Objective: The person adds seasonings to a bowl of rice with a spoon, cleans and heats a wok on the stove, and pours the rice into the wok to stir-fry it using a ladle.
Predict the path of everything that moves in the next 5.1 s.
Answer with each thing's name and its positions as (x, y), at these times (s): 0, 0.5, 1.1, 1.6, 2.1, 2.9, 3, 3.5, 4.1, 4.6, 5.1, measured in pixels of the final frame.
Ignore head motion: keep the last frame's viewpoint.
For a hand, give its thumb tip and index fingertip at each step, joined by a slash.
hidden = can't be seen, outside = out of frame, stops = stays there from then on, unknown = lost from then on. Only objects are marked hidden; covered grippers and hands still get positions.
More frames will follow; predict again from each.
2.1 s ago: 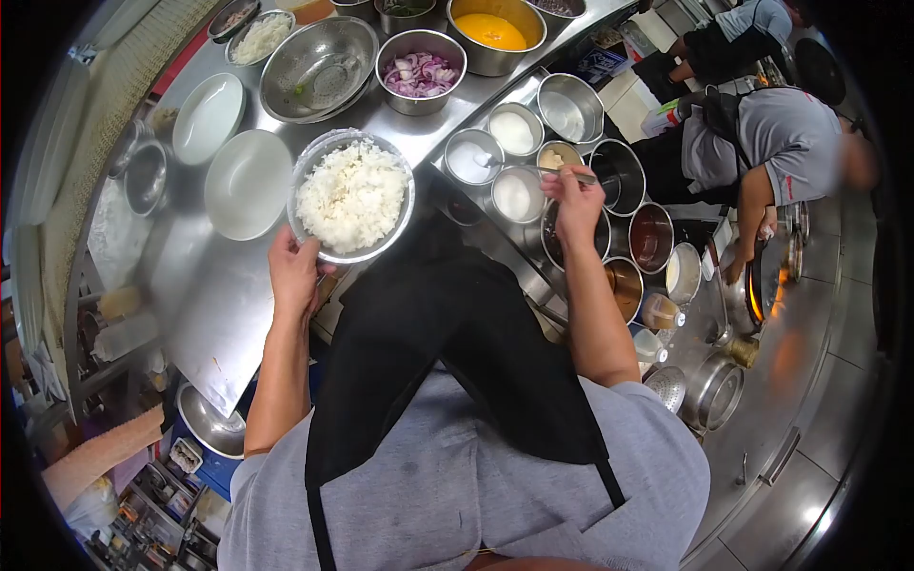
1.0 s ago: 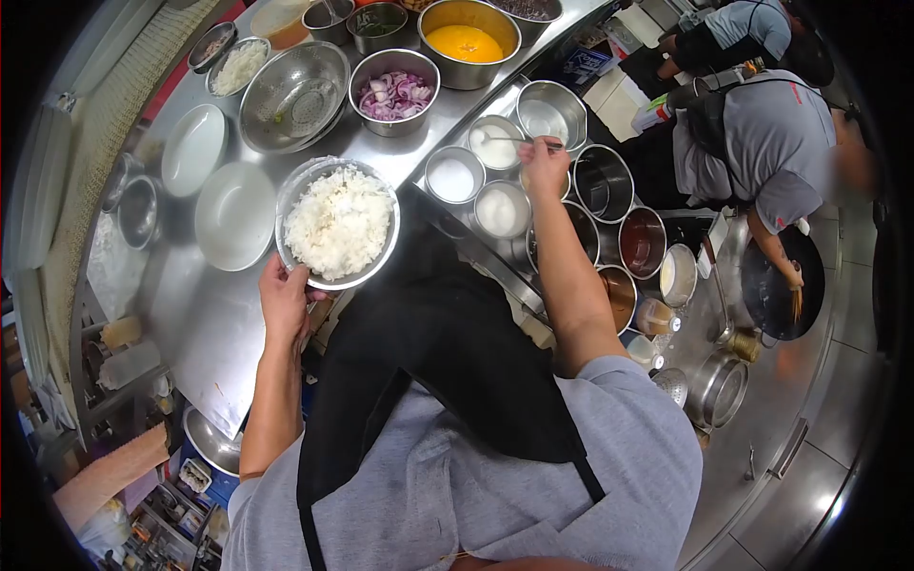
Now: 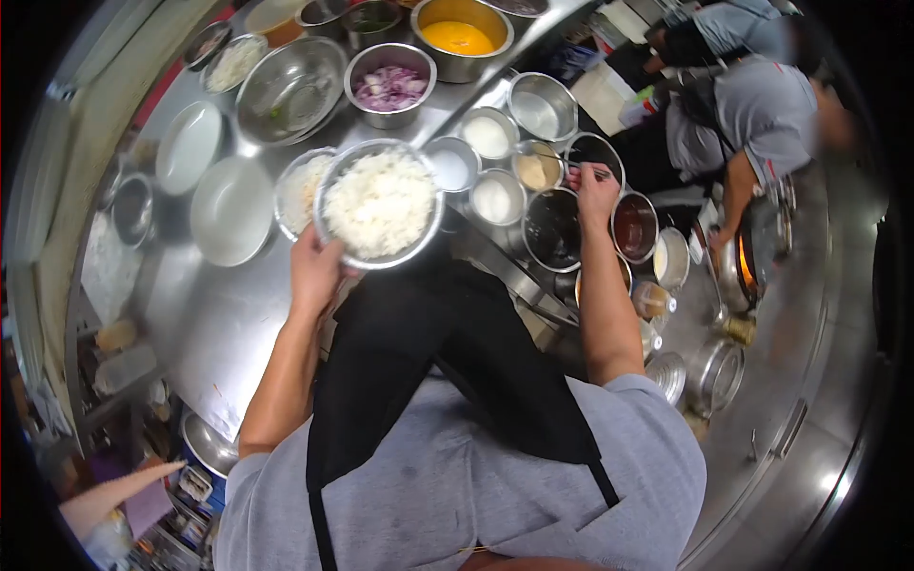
steel bowl of white rice: (378, 204) (368, 217) (376, 206) (407, 173) (372, 188) (268, 156) (243, 155) (177, 157) (187, 158) hidden hidden
small metal spoon: (568, 164) (568, 172) (574, 179) (507, 167) (595, 178) (555, 162) (542, 146) hidden hidden hidden hidden
left hand: (342, 240)/(343, 219) (334, 256)/(333, 236) (337, 244)/(339, 227) (368, 202)/(371, 189) (334, 225)/(336, 204) (250, 207)/(247, 197) (232, 205)/(230, 197) (176, 186)/(177, 179) (233, 161)/(235, 156) (562, 427)/(575, 428) (617, 401)/(633, 388)
right hand: (586, 162)/(582, 165) (580, 168)/(575, 170) (600, 183)/(595, 180) (554, 163)/(541, 161) (631, 186)/(622, 182) (576, 166)/(567, 162) (569, 159)/(561, 156) (517, 213)/(531, 193) (486, 421)/(492, 413) (453, 486)/(457, 481) (421, 499)/(422, 494)

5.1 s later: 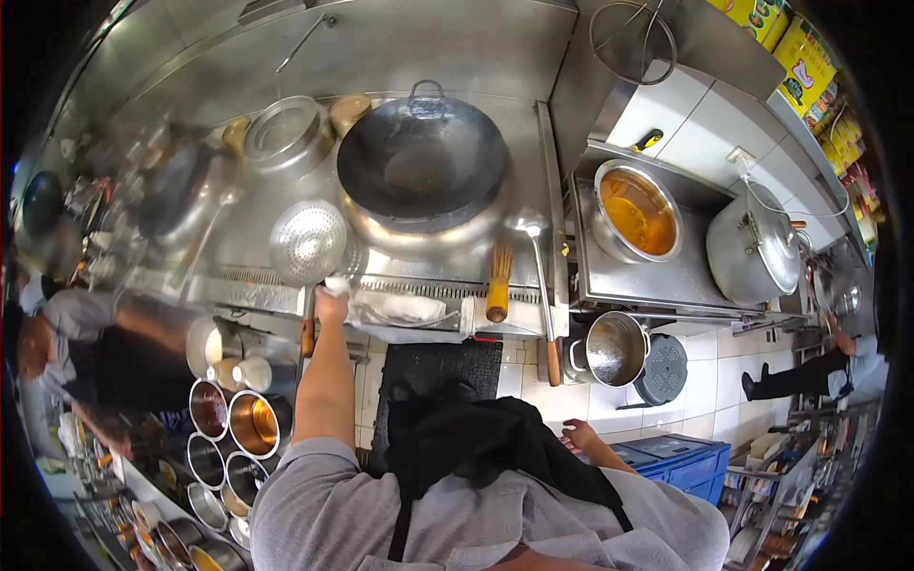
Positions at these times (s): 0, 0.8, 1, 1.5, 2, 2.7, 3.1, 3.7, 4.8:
black wok: (421, 161) (421, 158) (422, 157) (443, 164) (406, 165) (409, 156) (415, 156) (445, 161) (429, 161)
small folded white cloth: (337, 285) (400, 226) (403, 225) (466, 214) (372, 218) (386, 223) (422, 225) (460, 212) (436, 205)
left hand: (341, 295)/(319, 286) (388, 206)/(405, 215) (402, 203)/(411, 212) (460, 199)/(468, 201) (372, 204)/(379, 205) (393, 207)/(396, 212) (427, 211)/(428, 208) (454, 199)/(460, 200) (431, 191)/(439, 189)
right hand: (563, 432)/(562, 424) (520, 418)/(524, 406) (524, 465)/(525, 455) (526, 431)/(529, 421) (496, 434)/(498, 430) (529, 438)/(529, 432) (553, 397)/(549, 397) (570, 379)/(565, 378) (562, 378)/(559, 378)

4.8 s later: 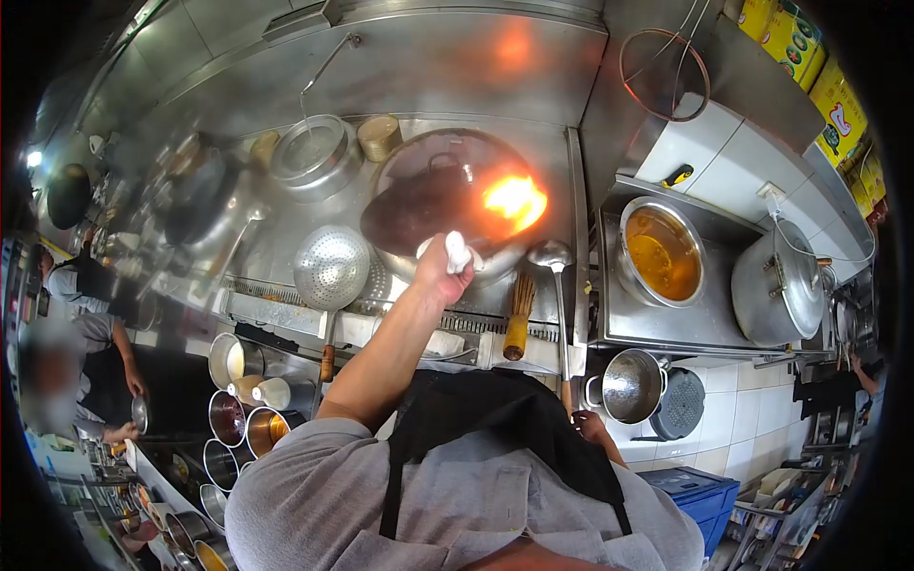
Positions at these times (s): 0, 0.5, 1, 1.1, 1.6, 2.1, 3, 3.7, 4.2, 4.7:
black wok: (453, 197) (436, 201) (426, 200) (425, 199) (424, 202) (431, 223) (591, 198) (622, 194) (624, 194) (613, 189)
small folded white cloth: (454, 253) (417, 261) (398, 265) (398, 267) (402, 286) (413, 311) (606, 292) (637, 294) (638, 296) (620, 288)
left hand: (450, 238)/(458, 237) (416, 242)/(425, 246) (402, 253)/(404, 253) (401, 256)/(404, 255) (404, 277)/(407, 273) (417, 306)/(421, 300) (629, 290)/(619, 284) (666, 298)/(649, 287) (670, 300)/(651, 287) (652, 292)/(638, 285)
right hand: (574, 416)/(571, 415) (573, 424)/(569, 422) (579, 428)/(576, 422) (581, 430)/(578, 425) (581, 457)/(579, 452) (568, 473)/(566, 468) (629, 491)/(625, 486) (626, 485)/(622, 480) (624, 481)/(619, 477) (620, 477)/(616, 473)

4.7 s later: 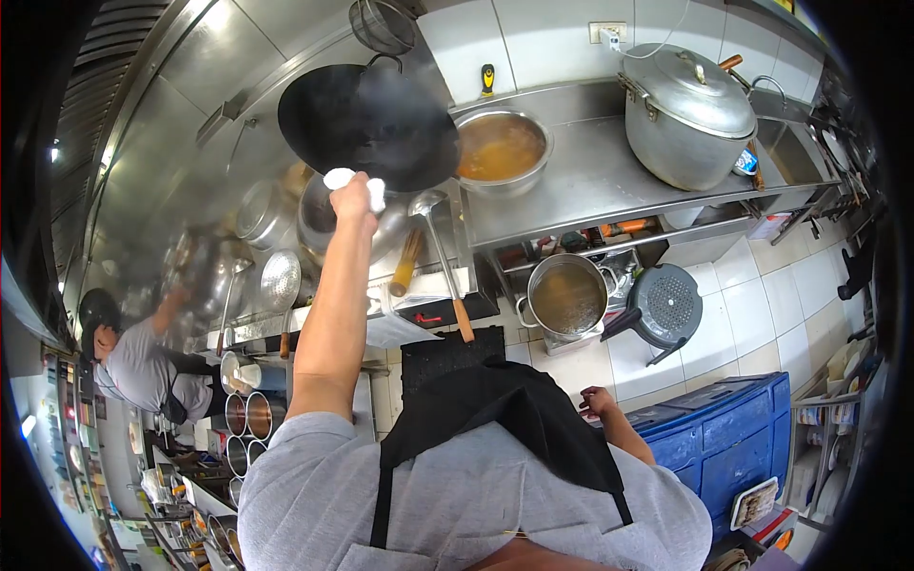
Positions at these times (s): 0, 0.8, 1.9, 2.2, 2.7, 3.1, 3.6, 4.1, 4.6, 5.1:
steel bowl of rice with orange seasoning: hidden hidden hidden outside outside outside outside outside (288, 545) (243, 385)
black wok: (368, 128) (330, 202) stops
small folded white cloth: (358, 187) (323, 252) (300, 311) stops
long steel ladle with wooden handle: (444, 263) (444, 263) (439, 222) (376, 182) (280, 314) (261, 456) (285, 534) (294, 531) (305, 482) (283, 357)
left hand: (365, 174)/(364, 177) (303, 241)/(307, 240) (290, 298)/(274, 291) (214, 225)/(215, 212) (161, 370)/(157, 366) (326, 563)/(328, 561) outside outside (293, 560)/(295, 562) (239, 403)/(238, 407)
right hand: (584, 396)/(581, 393) (492, 391)/(490, 382) (434, 293)/(436, 282) (387, 257)/(385, 250) (310, 333)/(308, 330) (285, 450)/(278, 453) (266, 519)/(258, 529) (269, 523)/(261, 536) (287, 481)/(273, 485) (298, 353)/(269, 341)

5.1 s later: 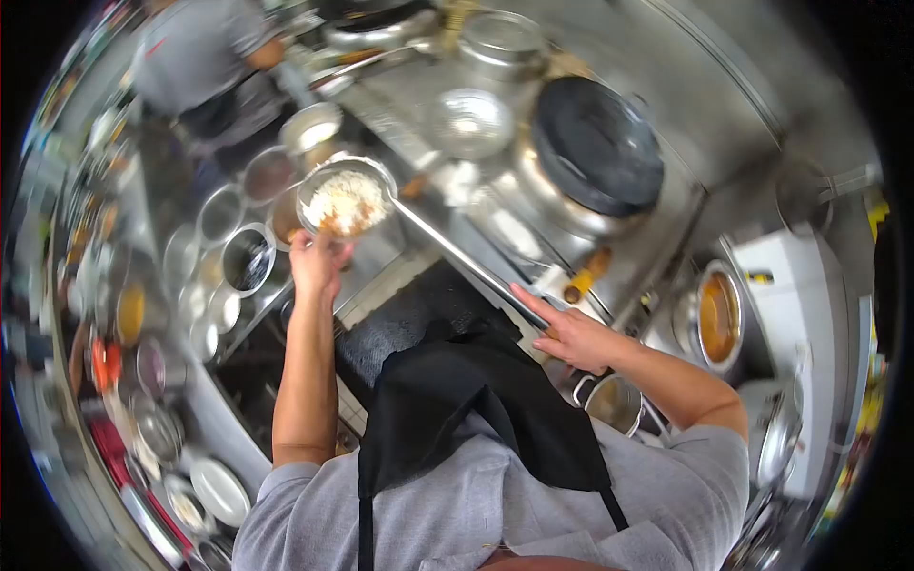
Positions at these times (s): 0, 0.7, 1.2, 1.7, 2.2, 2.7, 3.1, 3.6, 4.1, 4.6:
steel bowl of rice with orange seasoning: (346, 201) (578, 115) (571, 112) (578, 127) (580, 137) (584, 136) (617, 108) (615, 72) (547, 64) (523, 65)
long steel ladle with wooden handle: (450, 250) (637, 181) (602, 139) (610, 154) (629, 177) (656, 197) (653, 203) (633, 189) (622, 185) (620, 183)
left hand: (329, 230)/(321, 231) (562, 108)/(559, 105) (567, 103)/(565, 102) (579, 109)/(578, 109) (570, 123)/(567, 123) (577, 117)/(576, 115) (596, 106)/(606, 106) (595, 67)/(594, 63) (521, 60)/(525, 59) (498, 62)/(502, 61)
right hand: (543, 342)/(524, 283) (656, 261)/(655, 220) (605, 187)/(612, 172) (617, 203)/(618, 190) (639, 218)/(630, 204) (659, 242)/(658, 232) (652, 244)/(652, 242) (637, 227)/(636, 224) (618, 239)/(631, 218) (620, 243)/(628, 208)

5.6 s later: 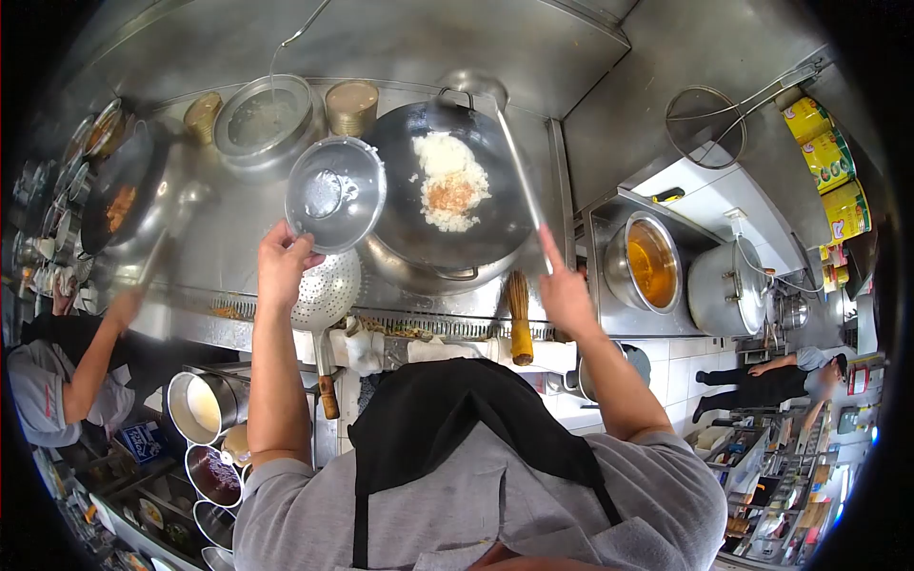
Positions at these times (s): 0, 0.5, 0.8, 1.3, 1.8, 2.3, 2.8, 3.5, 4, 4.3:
steel bowl of rice with orange seasoning: (336, 194) (340, 207) (362, 217) (388, 290) (382, 396) outside hidden hidden hidden hidden
long steel ladle with wooden handle: (523, 178) (511, 183) (493, 208) (532, 206) (574, 196) (532, 219) (507, 203) (596, 251) (593, 268) (531, 262)
left hand: (310, 234)/(313, 230) (318, 246)/(322, 237) (338, 260)/(341, 251) (375, 338)/(371, 330) (390, 441)/(386, 438) outside outside (358, 460)/(355, 454) (365, 353)/(341, 335) (365, 350)/(348, 330)
right hand: (546, 278)/(549, 224) (537, 285)/(538, 230) (533, 278)/(522, 231) (569, 278)/(559, 236) (614, 256)/(602, 218) (564, 269)/(544, 233) (560, 247)/(531, 212) (633, 298)/(618, 258) (660, 335)/(642, 297) (578, 335)/(566, 296)

